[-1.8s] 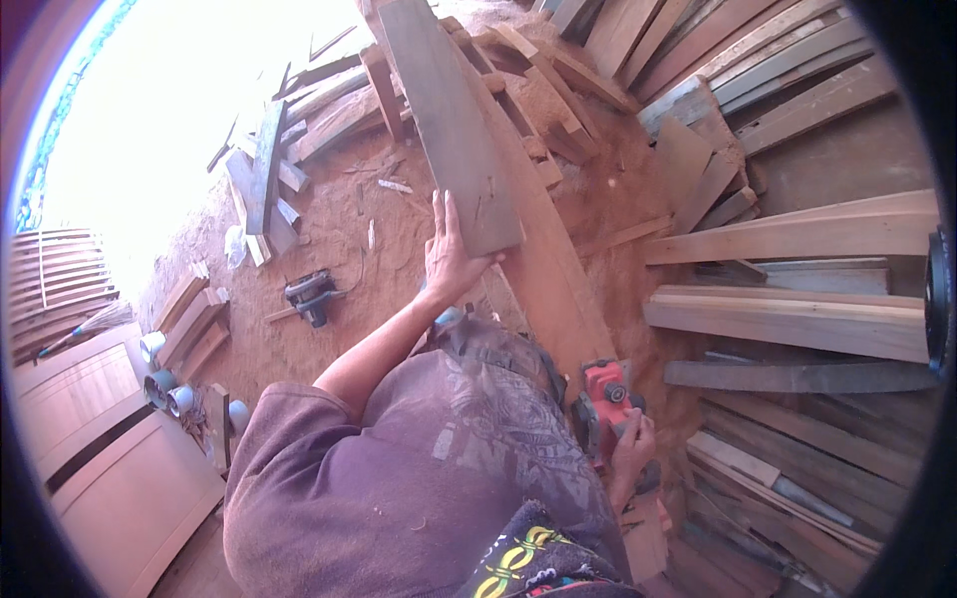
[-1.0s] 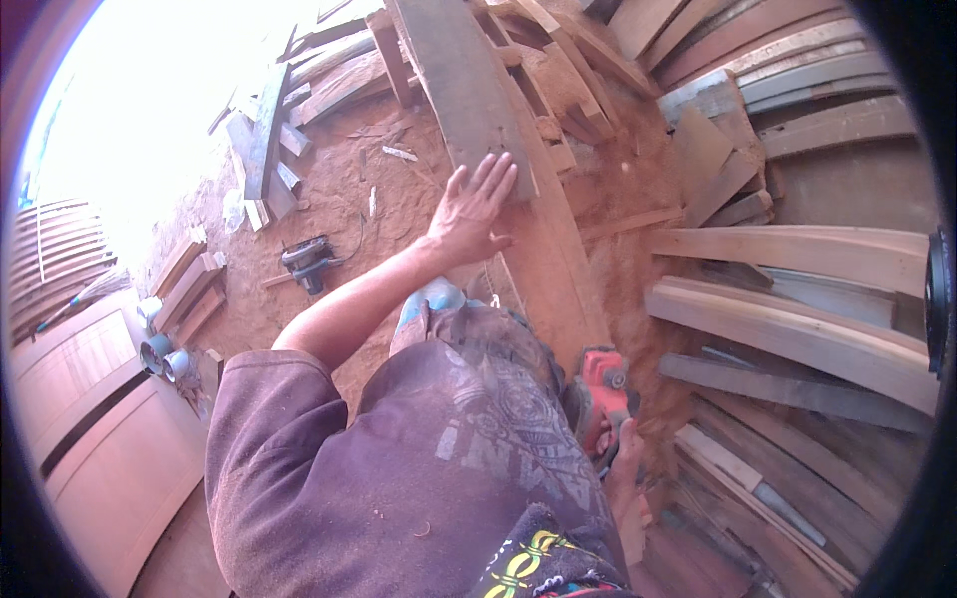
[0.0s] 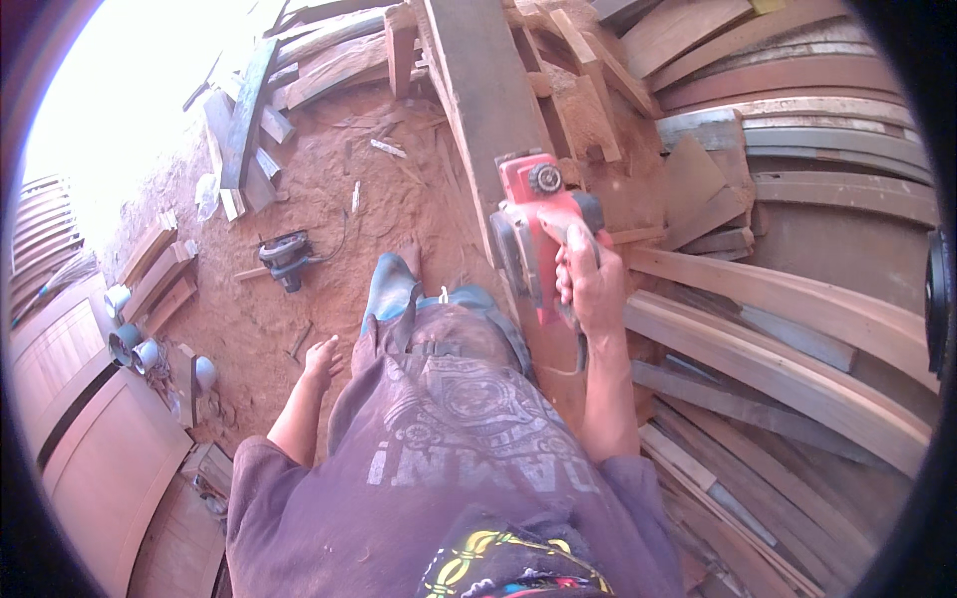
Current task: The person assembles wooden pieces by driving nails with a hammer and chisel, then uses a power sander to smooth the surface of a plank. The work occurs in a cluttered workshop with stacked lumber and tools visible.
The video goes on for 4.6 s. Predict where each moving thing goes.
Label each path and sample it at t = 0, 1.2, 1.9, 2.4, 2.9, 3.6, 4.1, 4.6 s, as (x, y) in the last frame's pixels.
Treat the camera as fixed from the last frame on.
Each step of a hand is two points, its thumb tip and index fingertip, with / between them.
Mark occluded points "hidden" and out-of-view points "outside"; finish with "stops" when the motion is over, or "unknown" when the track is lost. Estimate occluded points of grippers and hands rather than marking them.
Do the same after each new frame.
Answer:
red electric hand planer: (544, 232) (540, 217) outside (555, 294) (531, 174) (526, 148) (584, 373) (574, 353)
left hand: (337, 335)/(327, 341) (361, 229)/(357, 228) (304, 158)/(308, 162) (324, 238)/(326, 244) (331, 177)/(336, 182) (326, 195)/(330, 199) (494, 236)/(487, 240) (463, 220)/(482, 248)
right hand: (576, 230)/(556, 257) (571, 227)/(557, 262) outside (586, 320)/(569, 345) (563, 185)/(547, 223) (558, 133)/(527, 157) (606, 384)/(581, 384) (595, 366)/(574, 371)

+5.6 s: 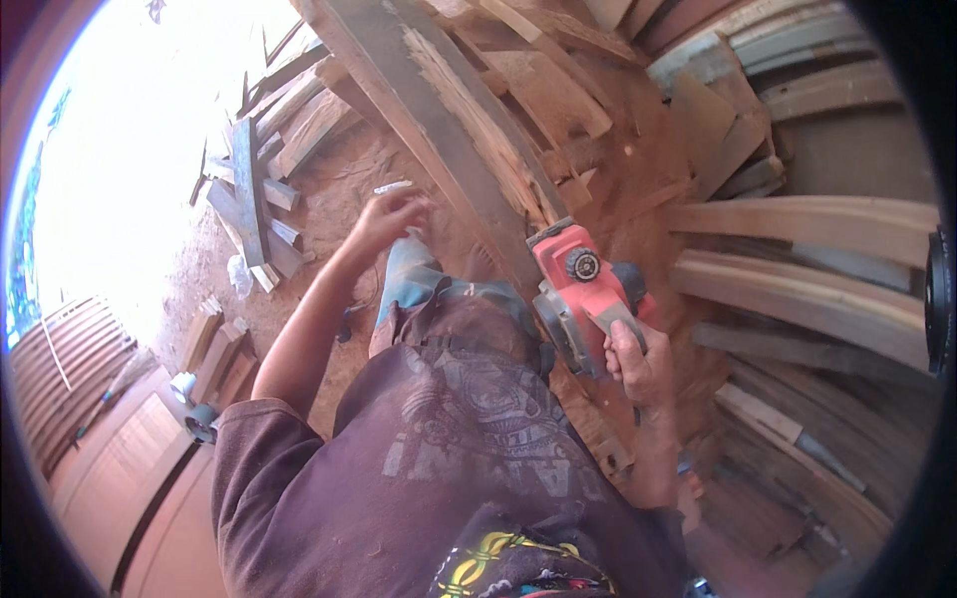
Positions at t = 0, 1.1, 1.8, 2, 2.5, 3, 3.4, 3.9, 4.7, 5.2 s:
red electric hand planer: (586, 299) outside (500, 122) (398, 5) (480, 101) (548, 200) (448, 42) (434, 48) outside (558, 268)
left hand: (425, 203)/(421, 194) (404, 101)/(395, 113) (406, 98)/(393, 112) (409, 92)/(399, 111) (401, 81)/(390, 99) (396, 78)/(381, 95) (414, 89)/(392, 102) (409, 87)/(398, 102) (404, 95)/(393, 109) (392, 83)/(389, 98)
right hand: (616, 321)/(607, 344) outside (542, 116)/(544, 164) outside (511, 52)/(521, 107) (602, 197)/(593, 244) outside/(479, 34) outside/(476, 42) outside (594, 295)/(587, 328)

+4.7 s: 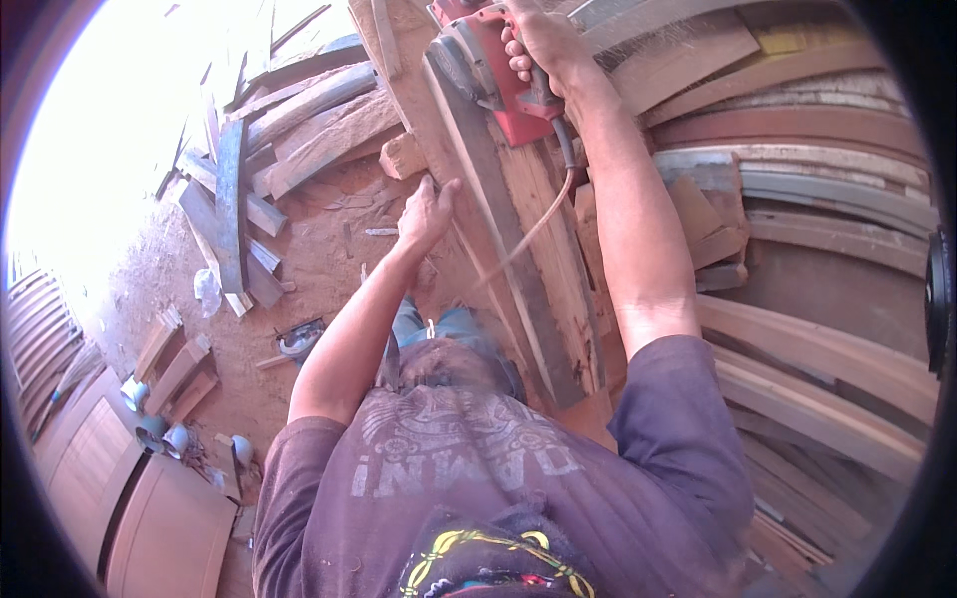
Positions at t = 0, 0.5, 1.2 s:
red electric hand planer: (489, 63) (585, 392) (511, 120)
left hand: (455, 182)/(430, 183) (439, 158)/(425, 166) (442, 167)/(423, 169)
right hand: (512, 5)/(481, 37) (611, 417)/(599, 435) (526, 66)/(502, 91)

